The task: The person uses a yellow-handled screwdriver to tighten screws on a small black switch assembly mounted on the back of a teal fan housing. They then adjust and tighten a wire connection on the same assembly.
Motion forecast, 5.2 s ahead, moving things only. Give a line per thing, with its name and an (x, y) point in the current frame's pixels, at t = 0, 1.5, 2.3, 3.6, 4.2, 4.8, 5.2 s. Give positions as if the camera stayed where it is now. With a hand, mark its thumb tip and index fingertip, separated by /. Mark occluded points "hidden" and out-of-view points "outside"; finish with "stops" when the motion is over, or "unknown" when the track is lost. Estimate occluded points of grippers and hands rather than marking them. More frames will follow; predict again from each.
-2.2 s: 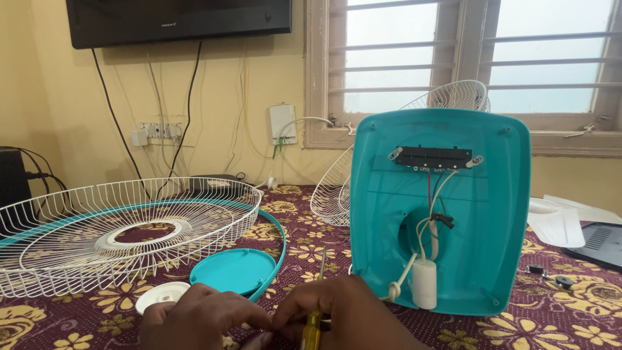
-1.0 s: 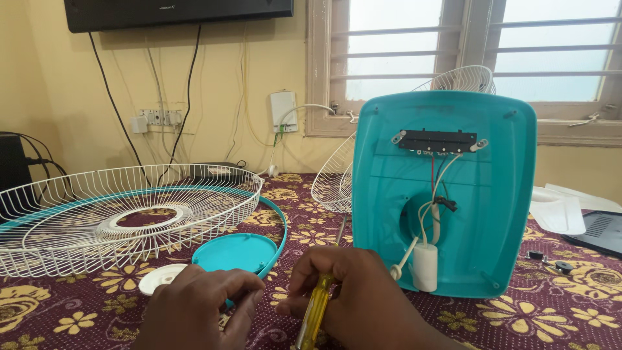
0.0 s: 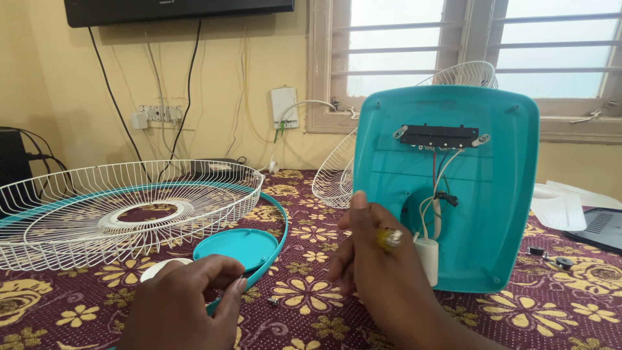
yellow-handled screwdriver: (388, 237) (544, 297) (572, 308) (582, 306) stops
left hand: (239, 289)/(237, 280) (389, 128)/(375, 119) (392, 147)/(389, 138) (391, 137)/(386, 132) (392, 134)/(386, 130) (395, 139)/(390, 134) (394, 138)/(384, 133)
right hand: (354, 201)/(338, 232) (528, 236)/(477, 288) (553, 242)/(488, 292) (528, 248)/(505, 275) (524, 244)/(506, 271) (526, 244)/(502, 274) (533, 250)/(509, 263)

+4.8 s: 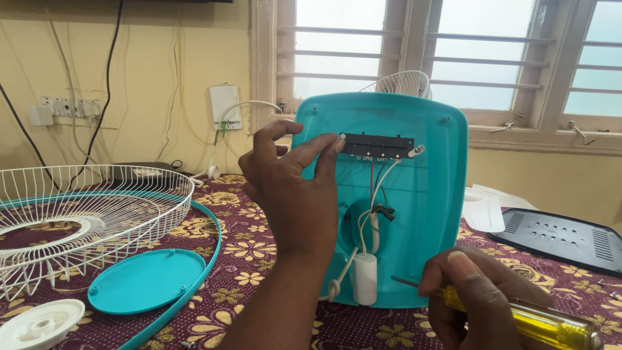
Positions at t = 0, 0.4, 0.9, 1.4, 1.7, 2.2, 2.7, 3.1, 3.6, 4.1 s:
yellow-handled screwdriver: (510, 315) (513, 315) (514, 308) (454, 141) (416, 131) (394, 142) (387, 145) (389, 139) (383, 123) (385, 130)
left hand: (343, 148)/(338, 142) (342, 147)/(331, 141) (344, 146)/(333, 149) (343, 148)/(334, 145) (343, 148)/(334, 143) (343, 152)/(335, 142) (343, 153)/(335, 141) (342, 153)/(324, 136) (341, 150)/(335, 142) (340, 151)/(332, 144)
right hand: (464, 254)/(442, 282) (469, 260)/(448, 272) (455, 262)/(459, 258) (448, 157)/(411, 132) (394, 133)/(401, 120) (370, 152)/(389, 141) (368, 157)/(383, 147) (364, 147)/(381, 139) (372, 132)/(376, 125) (362, 140)/(381, 129)

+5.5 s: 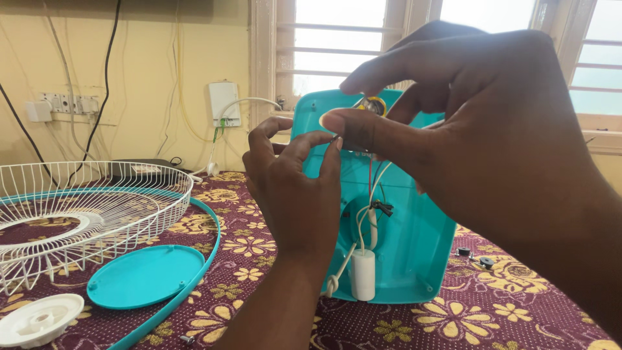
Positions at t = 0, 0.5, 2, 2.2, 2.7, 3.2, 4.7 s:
yellow-handled screwdriver: (367, 107) (350, 114) (350, 108) (356, 104) (358, 119) (359, 108) (348, 114)
left hand: (339, 147)/(330, 143) (340, 149)/(330, 143) (338, 145)/(325, 137) (338, 145)/(328, 140) (335, 151)/(325, 139) (338, 149)/(331, 136) (337, 151)/(324, 132)
right hand: (342, 123)/(355, 100) (347, 124)/(342, 110) (342, 120)/(357, 93) (344, 116)/(359, 92) (334, 133)/(354, 112) (356, 115)/(356, 100) (349, 126)/(337, 107)

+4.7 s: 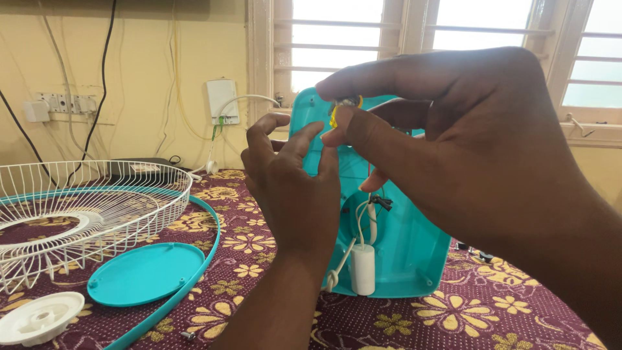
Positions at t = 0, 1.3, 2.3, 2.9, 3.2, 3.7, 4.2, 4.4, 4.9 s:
yellow-handled screwdriver: (342, 108) (354, 114) (362, 108) (363, 106) (370, 111) (361, 118) (351, 117) (349, 132) (362, 121)
left hand: (333, 147)/(321, 128) (337, 146)/(324, 133) stops
right hand: (344, 120)/(332, 101) (348, 103)/(380, 94) (371, 97)/(391, 75) (361, 106)/(380, 81) (352, 121)/(379, 113) (348, 133)/(353, 107) (346, 133)/(348, 112) (342, 149)/(362, 133) (347, 139)/(355, 113)

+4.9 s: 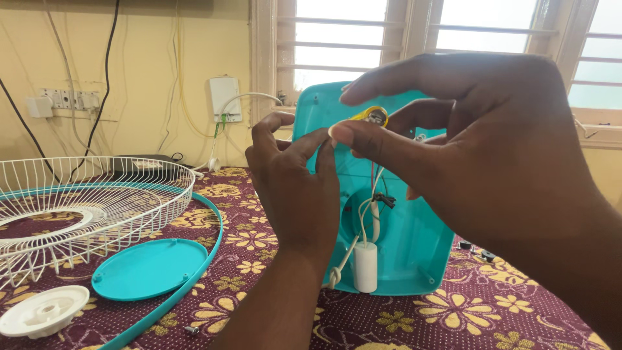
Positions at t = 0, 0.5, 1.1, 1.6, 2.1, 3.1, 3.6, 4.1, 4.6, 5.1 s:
yellow-handled screwdriver: (368, 119) (354, 116) (350, 115) (347, 118) (353, 112) (348, 114) (354, 117) (365, 122) (363, 121) (359, 124)
left hand: (333, 145)/(330, 133) (330, 147)/(329, 134) (330, 148)/(328, 137) (332, 148)/(329, 133) (333, 147)/(329, 134) (331, 147)/(328, 133) (333, 145)/(329, 133) (335, 147)/(328, 134) (351, 140)/(334, 124) (341, 144)/(336, 121)
right hand: (353, 137)/(361, 111) (366, 128)/(352, 99) (359, 131)/(348, 102) (353, 137)/(357, 106) (353, 129)/(348, 95) (356, 133)/(349, 103) (359, 133)/(361, 109) (360, 136)/(389, 134) (354, 136)/(376, 115) (356, 146)/(347, 116)

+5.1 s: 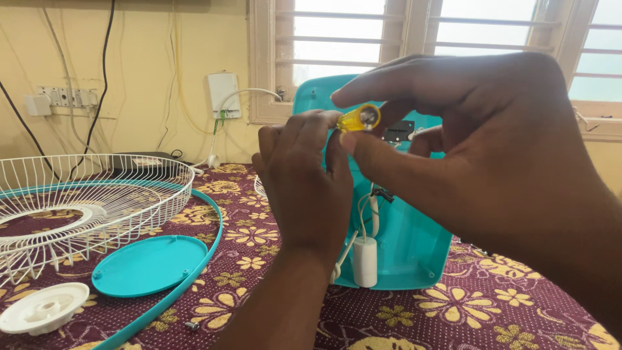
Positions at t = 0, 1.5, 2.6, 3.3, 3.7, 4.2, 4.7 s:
yellow-handled screwdriver: (359, 119) (353, 131) (351, 139) (349, 131) (349, 137) (343, 137) (347, 142)
left hand: (341, 139)/(336, 116) (347, 147)/(333, 128) (346, 143)/(336, 120) (339, 155)/(330, 120) (334, 153)/(334, 112) (337, 152)/(339, 133) (341, 147)/(332, 114)
right hand: (356, 140)/(347, 110) (349, 151)/(332, 122) (345, 161)/(367, 153) (352, 159)/(341, 120) (349, 154)/(357, 134) (347, 156)/(328, 129) (347, 163)/(361, 152)

